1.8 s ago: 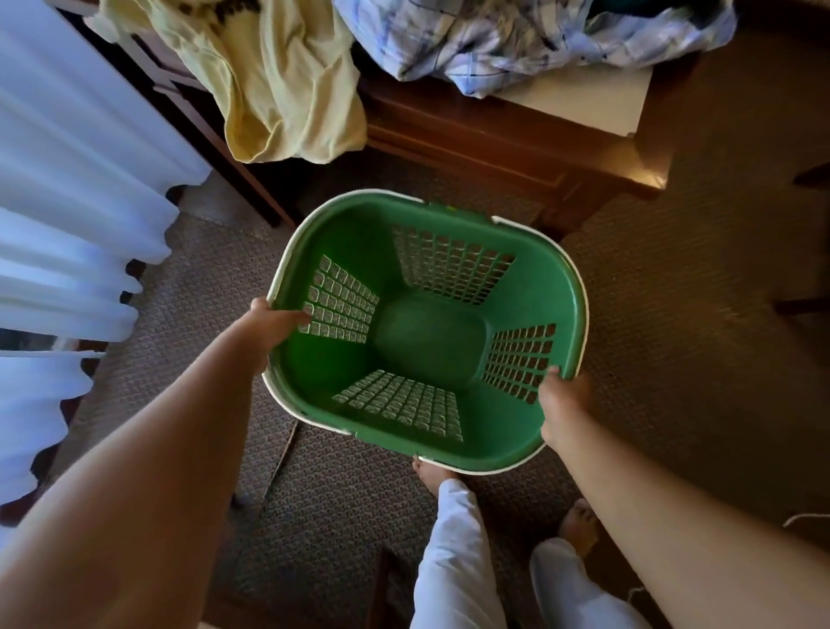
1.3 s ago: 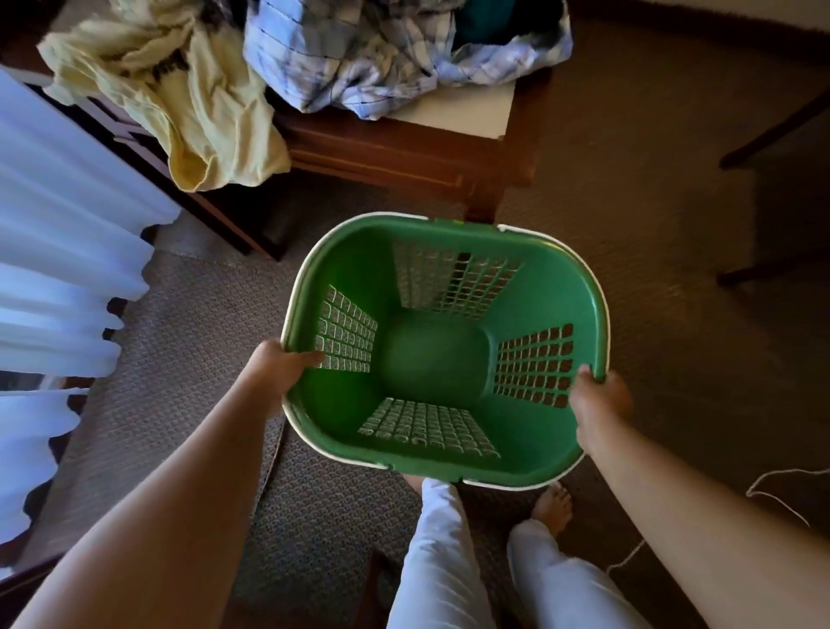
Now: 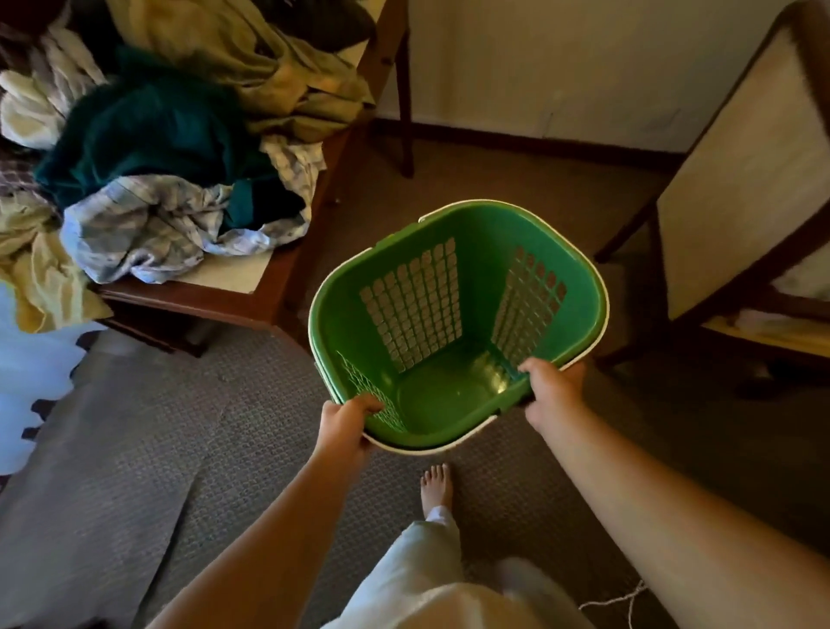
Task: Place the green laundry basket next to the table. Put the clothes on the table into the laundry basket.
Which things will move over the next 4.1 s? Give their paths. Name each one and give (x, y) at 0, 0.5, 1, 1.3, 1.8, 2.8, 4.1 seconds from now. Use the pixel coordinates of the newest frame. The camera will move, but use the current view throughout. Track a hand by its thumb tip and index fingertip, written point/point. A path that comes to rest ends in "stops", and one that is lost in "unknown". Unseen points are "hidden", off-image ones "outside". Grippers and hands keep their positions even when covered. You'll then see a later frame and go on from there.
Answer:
green laundry basket: (454, 331) (472, 244) (427, 253) (407, 271) (401, 289) (406, 280) (406, 280)
left hand: (382, 415)/(373, 400) (431, 315)/(412, 315) (414, 319)/(406, 321) (407, 348)/(392, 347) (399, 362)/(390, 367) (434, 221)/(403, 211) (199, 56)/(132, 49)
right hand: (521, 372)/(554, 355) (536, 244)/(556, 232) (488, 238)/(493, 228) (470, 262)/(473, 246) (456, 277)/(462, 271) (458, 217)/(431, 185) (208, 45)/(149, 12)

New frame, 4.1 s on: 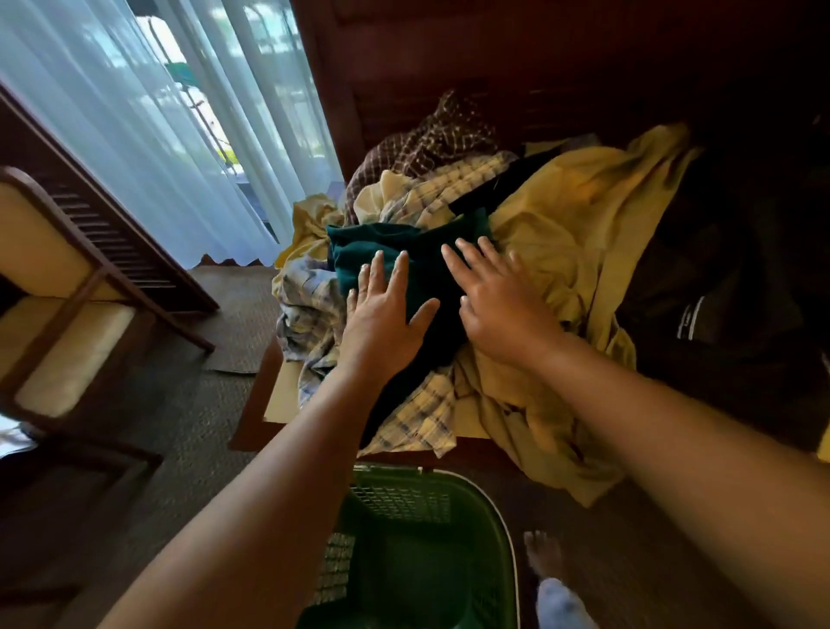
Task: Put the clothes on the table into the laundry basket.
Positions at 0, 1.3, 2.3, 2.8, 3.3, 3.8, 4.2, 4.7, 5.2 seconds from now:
teal and navy garment: (418, 285) (372, 337) (387, 376) (345, 397) (361, 400) (320, 442) (347, 542) (362, 560) (442, 592)
light blue plaid shirt: (324, 331) (439, 297) (415, 305) (441, 331) (470, 342) (329, 384) (345, 514) (388, 555) (371, 570)
left hand: (432, 299)/(399, 248) (366, 305)/(354, 271) (395, 368)/(372, 324) (340, 401)/(310, 370) (355, 407)/(334, 353) (270, 508)/(230, 443) outside/(224, 589) outside/(258, 583) outside/(316, 548)
right hand: (463, 297)/(448, 240) (445, 279)/(462, 285) (351, 318)/(312, 272) (327, 264)/(369, 272) (423, 338)/(367, 326) (392, 396)/(325, 377) (374, 560)/(330, 525) (392, 576)/(345, 557) (386, 594)/(338, 570)

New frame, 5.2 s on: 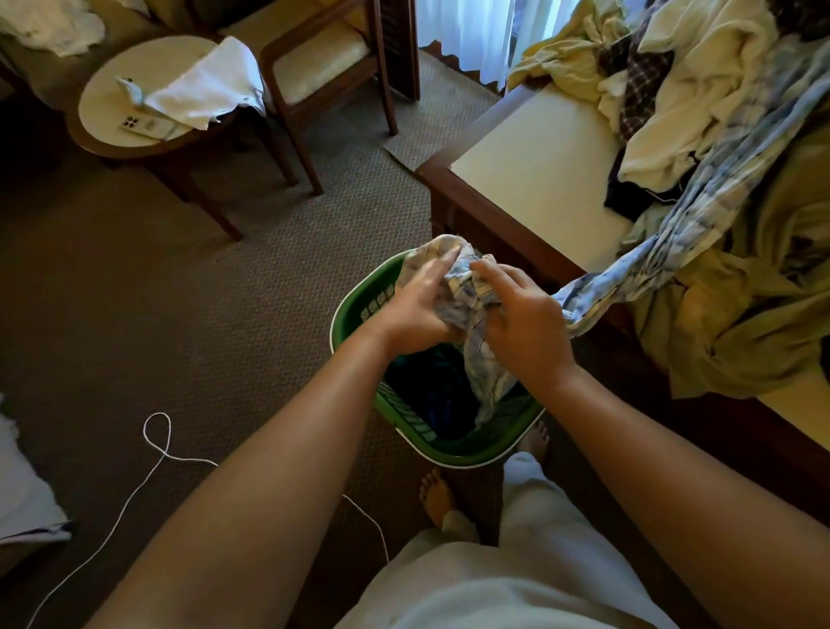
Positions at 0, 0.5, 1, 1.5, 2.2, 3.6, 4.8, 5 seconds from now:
light blue plaid shirt: (473, 305) (624, 245) (679, 235) (644, 214) (451, 348) (437, 389) stops
cream cloth: (700, 84) (700, 84) (700, 84) (700, 84) (700, 84) (700, 84) (739, 113) (730, 122)
left hand: (467, 336)/(462, 249) (600, 215)/(612, 189) (666, 168)/(696, 124) (619, 144)/(630, 118) (445, 322)/(441, 287) (688, 32)/outside outside outside
right hand: (495, 303)/(479, 261) (676, 208)/(681, 161) (706, 187)/(725, 125) (689, 146)/(672, 142) (472, 351)/(468, 291) (670, 86)/outside (775, 101)/(783, 47) (755, 122)/(782, 60)

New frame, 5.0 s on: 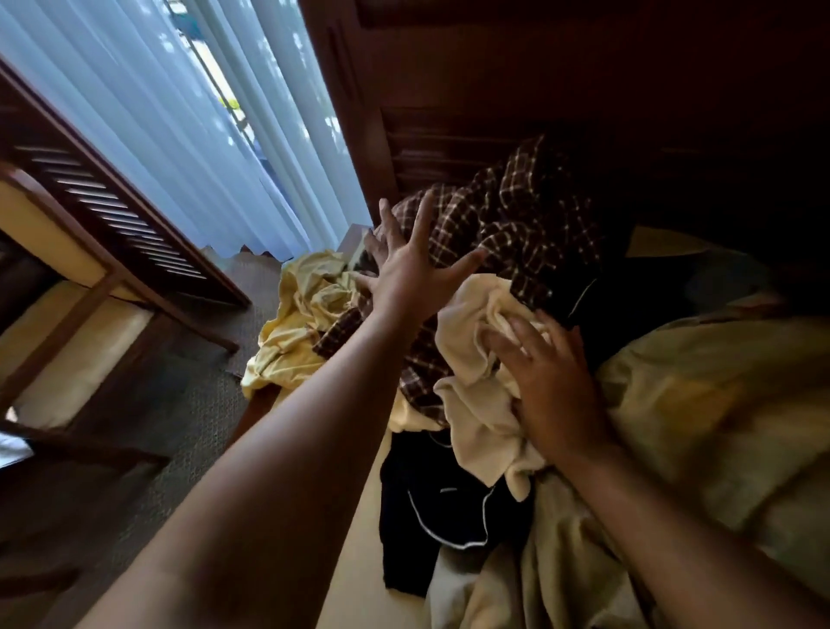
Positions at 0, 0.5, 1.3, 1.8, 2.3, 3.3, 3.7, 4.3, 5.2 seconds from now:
cream cloth: (486, 376) (483, 380) outside (435, 619) (440, 578) outside outside outside outside
brown checked garment: (493, 227) (495, 239) outside (336, 517) (350, 487) outside outside outside (369, 514)
left hand: (486, 254)/(431, 194) (456, 279)/(461, 253) outside outside/(267, 595) outside/(286, 584) outside outside outside outside
right hand: (503, 398)/(487, 334) (503, 371)/(490, 337) outside outside outside outside outside outside (391, 537)/(367, 511)

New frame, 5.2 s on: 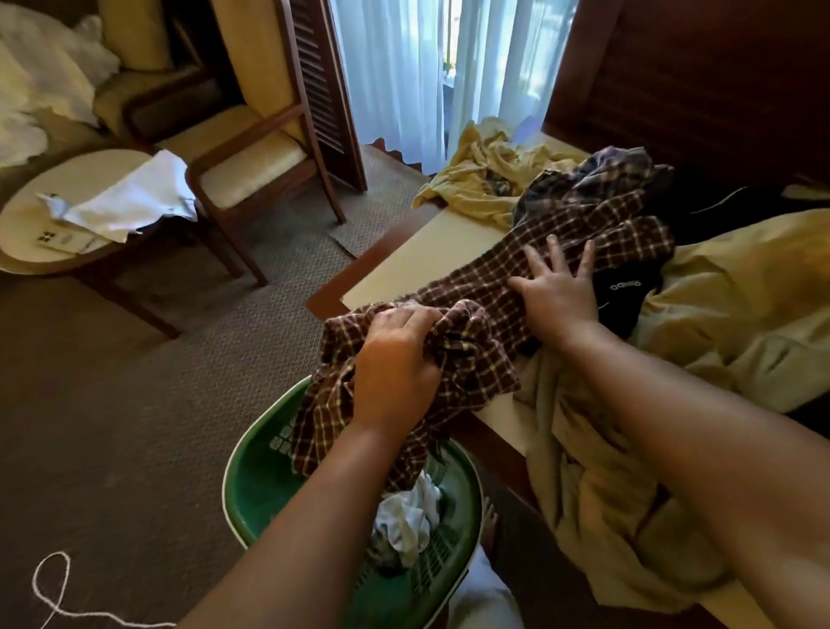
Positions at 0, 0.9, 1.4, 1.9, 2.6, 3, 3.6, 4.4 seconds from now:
brown checked garment: (460, 337) (359, 409) (382, 510) stops
yellow shirt: (490, 175) (490, 175) (490, 175) (490, 175) (490, 175) (490, 175) (498, 182) (386, 256)
purple plaid garment: (590, 182) (590, 182) (590, 182) (590, 182) (590, 182) (590, 182) (567, 215) (473, 303)
left hand: (413, 363)/(435, 319) (275, 479)/(283, 440) (279, 513)/(287, 473) (381, 434)/(383, 383) (518, 223)/(518, 182) (522, 185)/(510, 145) (532, 196)/(519, 171) (394, 275)/(388, 256)
right hand: (530, 297)/(513, 281) (339, 450)/(328, 416) (355, 517)/(349, 463) (394, 471)/(404, 400) (550, 206)/(569, 177) (536, 232)/(564, 173) (533, 236)/(554, 202) (449, 318)/(454, 239)

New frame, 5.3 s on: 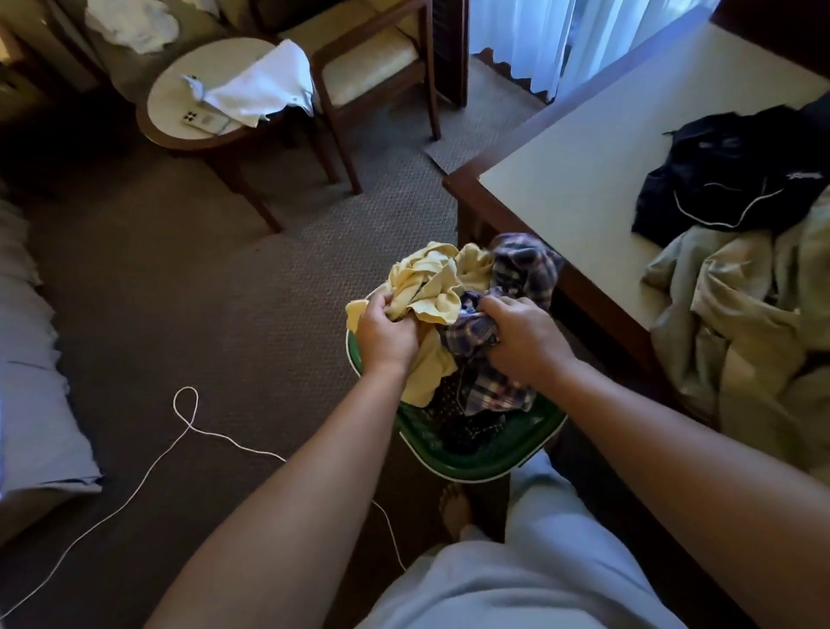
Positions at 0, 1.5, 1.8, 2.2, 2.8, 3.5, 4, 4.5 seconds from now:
yellow shirt: (421, 298) (558, 378) stops
purple plaid garment: (503, 324) (494, 401) stops
khaki trousers: (746, 324) (746, 324) (746, 324) (746, 324) (821, 288) (800, 333) (743, 343) (702, 347)
left hand: (415, 310)/(406, 297) (591, 284)/(608, 244) (751, 229)/(771, 187) outside outside outside outside (813, 182)/(787, 147)
right hand: (487, 347)/(480, 314) (590, 339)/(617, 280) (750, 289)/(800, 230) outside outside outside (762, 344)/outside (693, 331)/(768, 239)

